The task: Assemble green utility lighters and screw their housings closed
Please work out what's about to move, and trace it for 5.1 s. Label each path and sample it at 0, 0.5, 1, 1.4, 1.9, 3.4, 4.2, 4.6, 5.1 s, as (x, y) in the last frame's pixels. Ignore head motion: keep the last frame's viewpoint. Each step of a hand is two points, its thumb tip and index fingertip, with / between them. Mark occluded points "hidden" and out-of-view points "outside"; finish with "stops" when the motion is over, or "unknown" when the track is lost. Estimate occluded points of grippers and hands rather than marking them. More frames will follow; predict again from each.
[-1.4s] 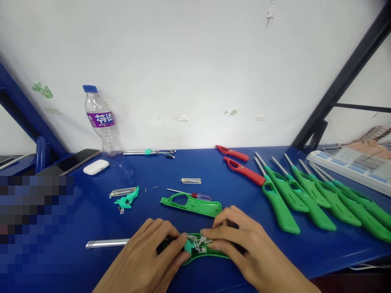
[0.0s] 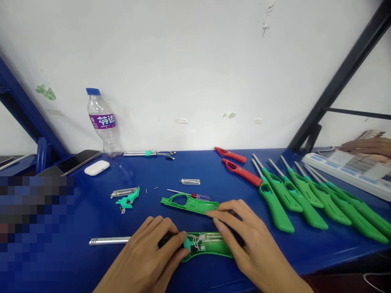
green housing cover half: (194, 204) (195, 207) (198, 213) (195, 217) (199, 221) (205, 239) (202, 233) (203, 231) (205, 230)
left hand: (179, 243)/(189, 240) (179, 243)/(188, 239) (181, 243)/(190, 228) (157, 219)/(169, 210) (156, 215)/(169, 209) (173, 231)/(183, 241) (155, 245)/(181, 242) (156, 247)/(180, 246) (159, 242)/(182, 244)
right hand: (218, 223)/(203, 212) (219, 214)/(213, 212) (216, 218)/(216, 224) (219, 215)/(221, 220) (231, 210)/(224, 212) (221, 245)/(206, 241) (218, 244)/(207, 249) stops

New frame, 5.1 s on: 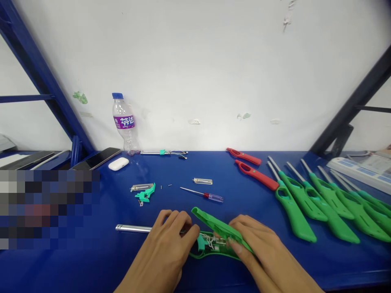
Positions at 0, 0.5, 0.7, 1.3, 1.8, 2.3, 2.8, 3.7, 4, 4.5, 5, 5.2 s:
green lighter body with metal nozzle: (206, 244) (208, 244) (207, 242) (209, 239) (212, 237) (211, 240) (212, 233) (213, 233) (213, 232) (213, 236) stops
green housing cover half: (219, 227) (218, 230) (228, 229) (225, 228) (252, 241) (241, 238) (242, 252) (239, 255) (239, 254) (254, 201) (246, 201) (225, 224)
left hand: (174, 235)/(196, 240) (169, 239)/(195, 238) (168, 238)/(195, 237) (169, 236)/(199, 234) (201, 238)/(209, 231) (201, 240)/(206, 244) (195, 237)/(213, 233) (189, 237)/(215, 236) (188, 238)/(214, 237) (198, 242)/(215, 222) (192, 227)/(204, 207) (179, 217)/(187, 198)
right hand: (235, 242)/(222, 248) (234, 239)/(222, 240) (240, 238)/(226, 236) (251, 240)/(228, 230) (253, 235)/(239, 223) (236, 234)/(231, 237) (249, 238)/(230, 239) (256, 253)/(231, 247) (253, 251)/(233, 247) (257, 213)/(248, 215) (248, 214)/(241, 188) (231, 231)/(224, 214)

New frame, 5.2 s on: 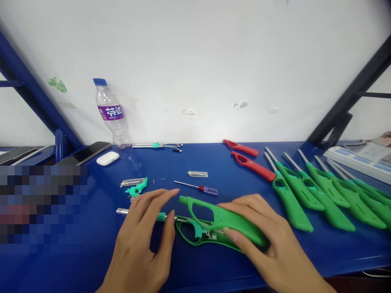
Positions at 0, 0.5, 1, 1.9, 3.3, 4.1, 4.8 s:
green lighter body with metal nozzle: (202, 233) (198, 231) (199, 232) (198, 233) (207, 231) (214, 235) (212, 238)
green housing cover half: (219, 219) (212, 231) (210, 231) (208, 231) (217, 231) (226, 236) (221, 234)
left hand: (170, 213)/(179, 193) (178, 219)/(190, 212) (181, 219)/(188, 215) (180, 221)/(188, 223) (168, 211)/(179, 213) (167, 221)/(191, 215) (168, 229)/(192, 220)
right hand: (226, 226)/(219, 208) (218, 240)/(209, 223) (215, 241)/(204, 222) (216, 241)/(204, 217) (225, 245)/(213, 220) (228, 246)/(214, 221) (224, 247)/(211, 226)

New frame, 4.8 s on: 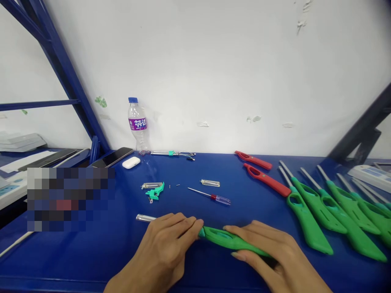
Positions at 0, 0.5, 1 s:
left hand: (185, 229)/(206, 223) (192, 224)/(210, 219) (193, 221)/(204, 208)
right hand: (237, 251)/(224, 232) (240, 249)/(230, 226) (240, 249)/(235, 228)

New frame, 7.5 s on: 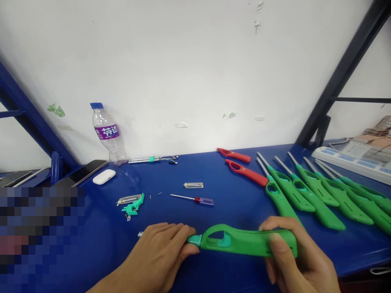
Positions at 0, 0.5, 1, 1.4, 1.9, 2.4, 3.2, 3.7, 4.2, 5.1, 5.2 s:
green lighter body with metal nozzle: (227, 243) (224, 233) (220, 238) (223, 238) (219, 243) (216, 241) (215, 237) (209, 239) (202, 241) (198, 243) (198, 243)
green housing cover half: hidden hidden (229, 233) (232, 234) (228, 241) (225, 237) (223, 234) (219, 233) (212, 237) (208, 242) (208, 242)
left hand: (196, 244)/(197, 241) (194, 242)/(192, 247) (186, 231)/(192, 233) (188, 232)/(187, 245) (181, 241)/(183, 247) (176, 250)/(184, 251) (185, 230)/(187, 238) (199, 256)/(203, 224) (197, 259)/(207, 226) (158, 188)/(155, 184) (160, 191)/(158, 185)

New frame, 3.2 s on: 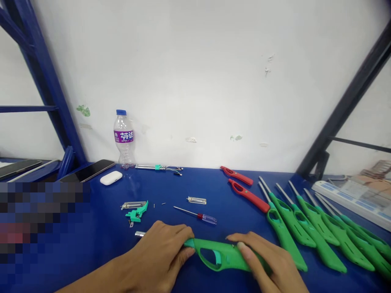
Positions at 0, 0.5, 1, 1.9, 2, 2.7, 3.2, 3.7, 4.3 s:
green lighter body with metal nozzle: (218, 258) (213, 259) (204, 261) (200, 262) (200, 262) (203, 258) (196, 264) stops
green housing cover half: (228, 256) (223, 254) (215, 257) (210, 262) (210, 263) hidden hidden hidden hidden
small screwdriver with purple and red handle: (200, 216) (200, 216) (200, 216) (200, 216) (200, 216) (200, 216) (200, 216) (198, 213) (222, 229)
tiny metal screw: (163, 203) (163, 203) (163, 203) (163, 203) (164, 203) (172, 200) hidden hidden hidden
left hand: (189, 246)/(190, 254) (200, 277)/(209, 242) (196, 280)/(212, 245) (163, 197)/(161, 192) (165, 200)/(163, 194) (172, 203)/(168, 198) (173, 206)/(174, 212) (171, 207)/(173, 215) (182, 206)/(173, 222)

